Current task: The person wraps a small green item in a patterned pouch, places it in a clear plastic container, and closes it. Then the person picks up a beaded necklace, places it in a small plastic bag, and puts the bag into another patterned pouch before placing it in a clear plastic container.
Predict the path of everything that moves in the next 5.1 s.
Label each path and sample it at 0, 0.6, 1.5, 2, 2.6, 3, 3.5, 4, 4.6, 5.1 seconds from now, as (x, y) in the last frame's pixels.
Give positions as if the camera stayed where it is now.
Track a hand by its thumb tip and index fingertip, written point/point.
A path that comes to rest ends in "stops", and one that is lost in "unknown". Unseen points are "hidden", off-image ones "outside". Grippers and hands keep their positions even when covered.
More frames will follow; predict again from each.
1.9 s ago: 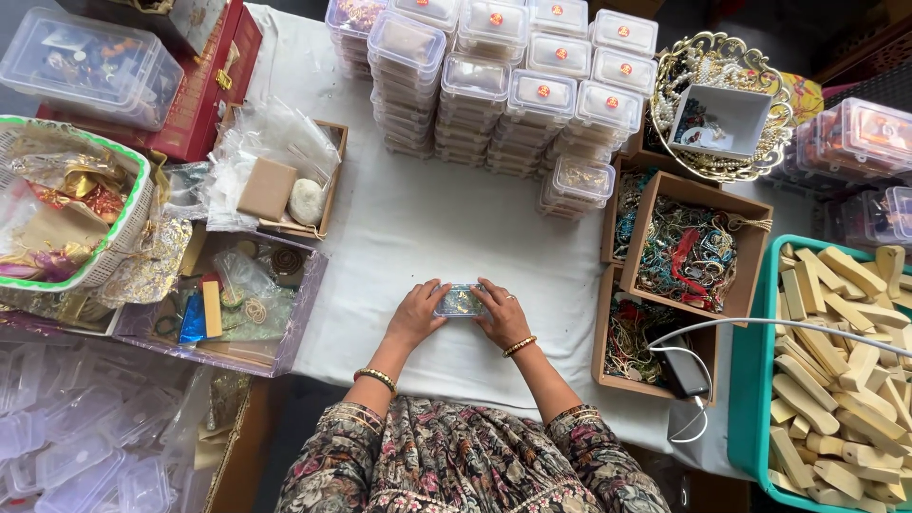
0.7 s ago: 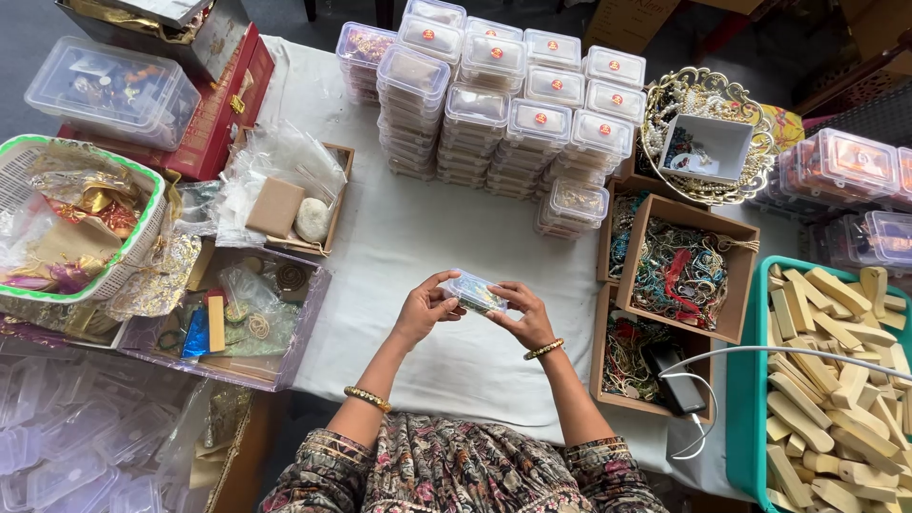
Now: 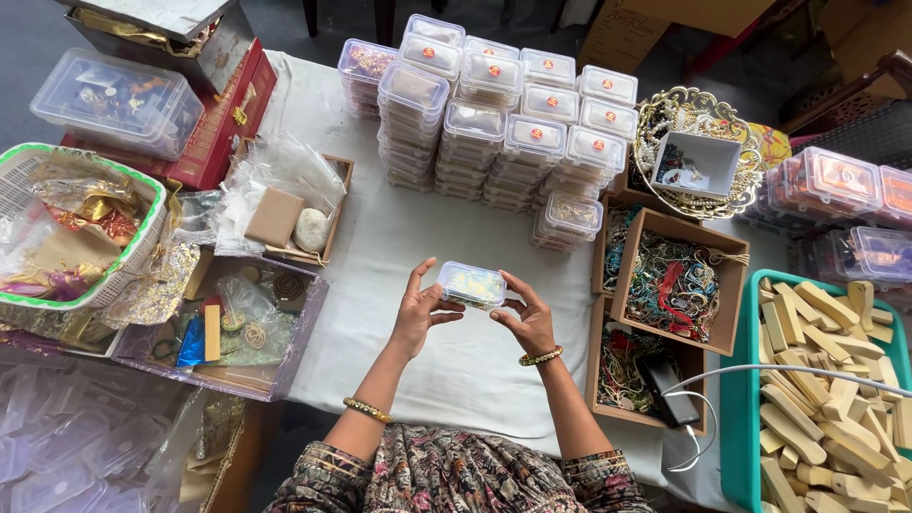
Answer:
small clear plastic container with green contents: (472, 285) (471, 286) (479, 292) (476, 282) (460, 306) (459, 302) (461, 299) stops
left hand: (441, 284)/(439, 263) (442, 294)/(444, 267) (454, 301)/(452, 281) (462, 311)/(455, 276) (442, 334)/(449, 296) (445, 331)/(447, 292) (451, 329)/(447, 292) (452, 326)/(450, 291) (457, 326)/(459, 294) (457, 331)/(466, 299)
right hand: (490, 315)/(503, 274) (490, 309)/(493, 285) (494, 306)/(496, 292) (493, 296)/(508, 281) (476, 314)/(478, 317) (477, 307)/(480, 316) (490, 305)/(493, 309) (486, 301)/(489, 292) (476, 308)/(481, 284) (482, 309)/(486, 289)

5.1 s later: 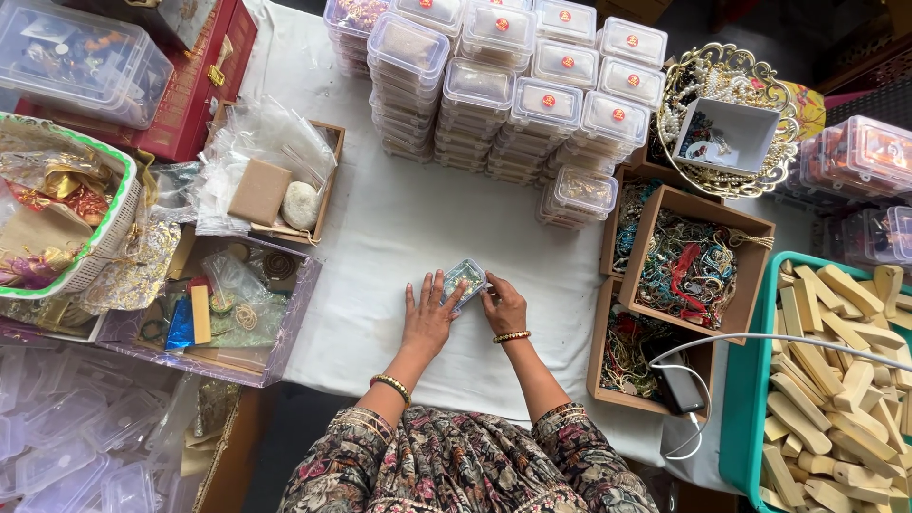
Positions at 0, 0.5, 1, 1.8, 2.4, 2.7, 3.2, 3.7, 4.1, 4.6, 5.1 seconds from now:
small clear plastic container with green contents: (465, 282) (464, 283) (462, 285) (551, 212) (587, 184) (601, 185) stops
left hand: (456, 313)/(466, 281) (461, 313)/(466, 282) (454, 311)/(460, 281) (423, 328)/(405, 281) (420, 335)/(407, 286) (421, 335)/(410, 286) (163, 333)/(157, 319) (171, 394)/(158, 401) (155, 320)/(110, 323) (389, 302)/(377, 276) (420, 332)/(413, 301)
right hand: (482, 290)/(487, 270) (484, 292)/(485, 273) (486, 295)/(460, 272) (549, 232)/(571, 200) (590, 211)/(617, 170) (491, 292)/(501, 258) (474, 308)/(480, 283) (490, 308)/(491, 288) (663, 275)/(666, 263) (663, 259)/(669, 262) (650, 238)/(650, 231)

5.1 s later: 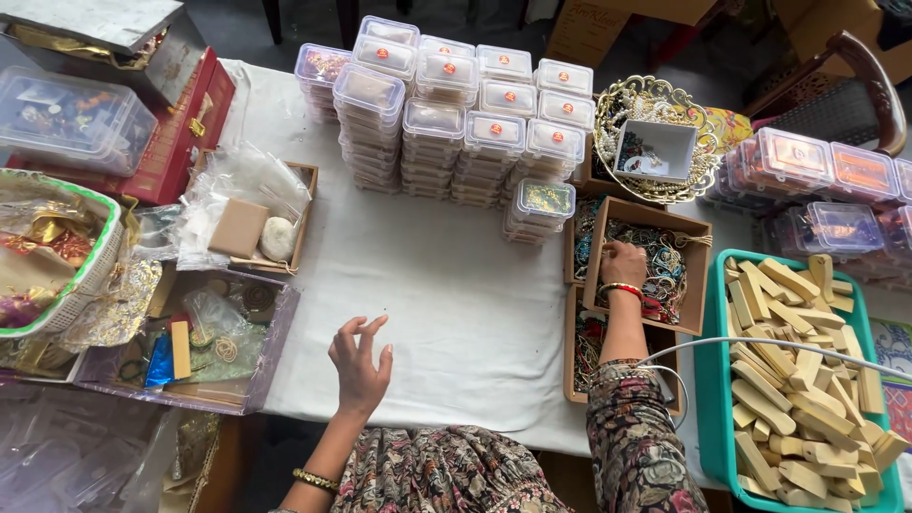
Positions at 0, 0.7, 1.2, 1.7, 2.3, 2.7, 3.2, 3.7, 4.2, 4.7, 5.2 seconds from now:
beaded necklace with green cord: hidden (599, 252) (470, 312) (456, 319) (432, 334) (458, 319) (444, 317) (435, 323) (439, 327) (421, 317) (446, 307)
left hand: (391, 349)/(382, 318) (435, 338)/(439, 325) (466, 324)/(464, 323) (405, 299)/(412, 308) (419, 304)/(430, 304) (426, 349)/(426, 319) (398, 316)/(399, 322) (372, 339)/(385, 327) (432, 356)/(430, 320) (433, 365)/(437, 325) (431, 309)/(450, 285)
right hand: (606, 252)/(606, 246) (628, 229)/(623, 227) (492, 289)/(488, 277) (493, 301)/(490, 290) (444, 345)/(436, 322) (479, 308)/(474, 308) (499, 301)/(493, 300) (489, 333)/(486, 323) (488, 323)/(484, 325) (445, 282)/(434, 260) (433, 359)/(420, 331)

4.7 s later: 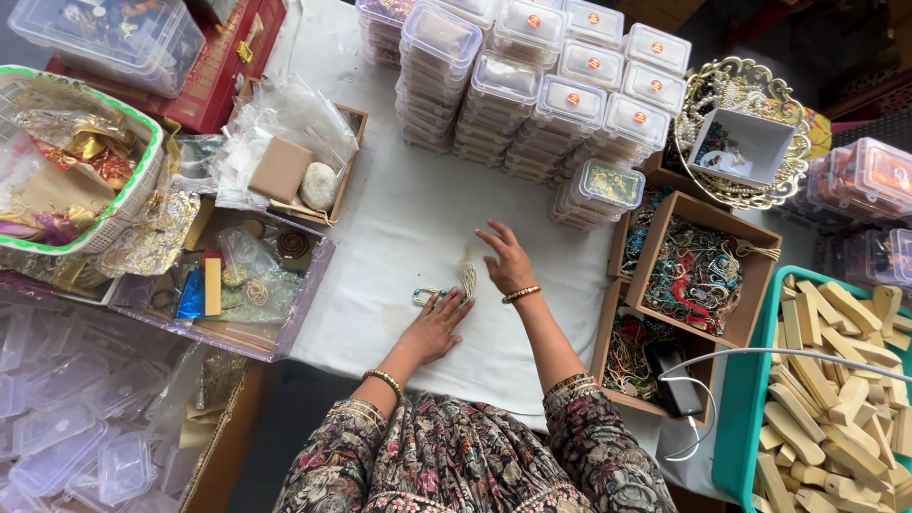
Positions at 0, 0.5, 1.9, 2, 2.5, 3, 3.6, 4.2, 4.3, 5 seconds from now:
beaded necklace with green cord: (456, 289) (480, 282) (445, 287) (447, 286) (451, 286) (444, 285) (456, 293) (476, 305) (478, 306) (490, 302)
left hand: (460, 338)/(470, 299) (464, 282)/(487, 260) (437, 289)/(443, 281) (440, 289)/(442, 276) (421, 295)/(420, 289) (424, 298)/(419, 291) (450, 329)/(452, 317) (469, 293)/(484, 286) stops
right hand: (486, 258)/(478, 233) (461, 332)/(451, 303) (463, 304)/(455, 289) (457, 302)/(451, 287) (480, 294)/(481, 284) (460, 294)/(468, 286) (468, 311)/(475, 303) (485, 323)/(484, 314) (490, 319)/(490, 308) (523, 297)/(518, 291)

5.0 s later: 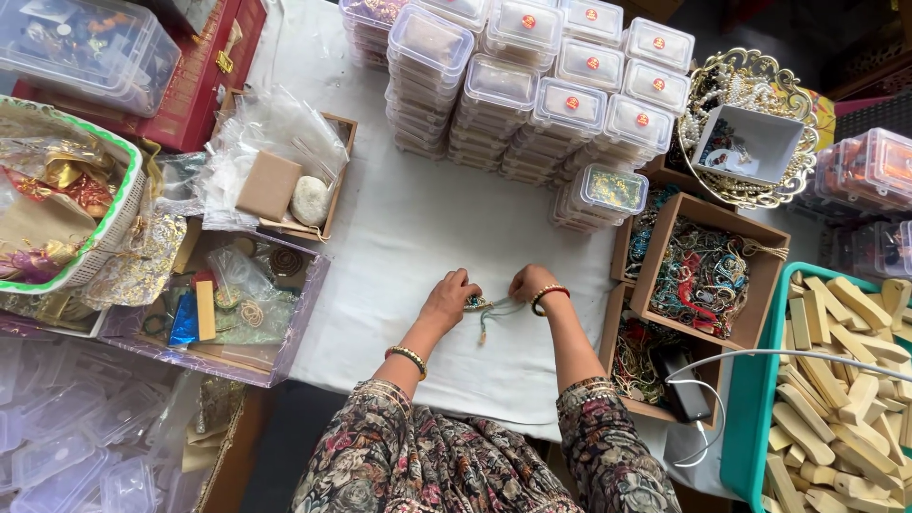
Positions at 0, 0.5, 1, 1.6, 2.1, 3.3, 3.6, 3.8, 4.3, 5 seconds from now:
beaded necklace with green cord: (484, 306) (488, 300) (477, 295) (469, 293) (469, 297) (473, 296) (477, 285) (475, 283) (478, 292) (480, 305)
left hand: (462, 299)/(477, 295) (458, 298)/(477, 295) (458, 301)/(478, 284) (434, 274)/(445, 259) (462, 302)/(466, 283) (473, 280)/(478, 274) (473, 271)/(477, 264) (472, 270)/(479, 263) (479, 286)/(485, 279) (476, 298)/(483, 291)
right hand: (518, 299)/(513, 293) (521, 270)/(521, 266) (471, 258)/(460, 246) (476, 299)/(485, 286) (472, 300)/(472, 283) (478, 287)/(476, 275) (475, 308)/(480, 281) (480, 312)/(475, 297) (488, 276)/(491, 262) (473, 306)/(486, 253)

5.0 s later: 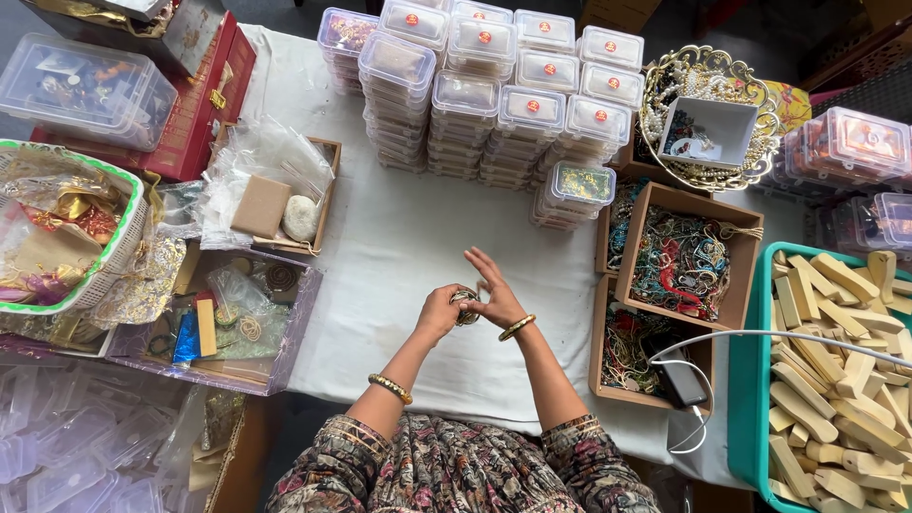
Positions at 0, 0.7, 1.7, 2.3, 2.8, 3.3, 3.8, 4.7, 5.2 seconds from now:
small clear plastic bag: hidden hidden hidden hidden hidden hidden hidden (273, 137) (431, 265)
left hand: (463, 300)/(469, 293) (459, 285)/(466, 283) (459, 295)/(463, 291) (467, 302)/(468, 294) (459, 291)/(464, 268) (462, 316)/(465, 271) (289, 217)/(286, 200) (265, 139)/(268, 147) (412, 235)/(411, 229)
right hand: (458, 306)/(466, 253) (467, 317)/(461, 316) (482, 301)/(471, 301) (481, 284)/(461, 282) (484, 274)/(456, 279) (458, 288)/(441, 285) (471, 294)/(463, 282) (472, 299)/(468, 289) (484, 303)/(478, 293)

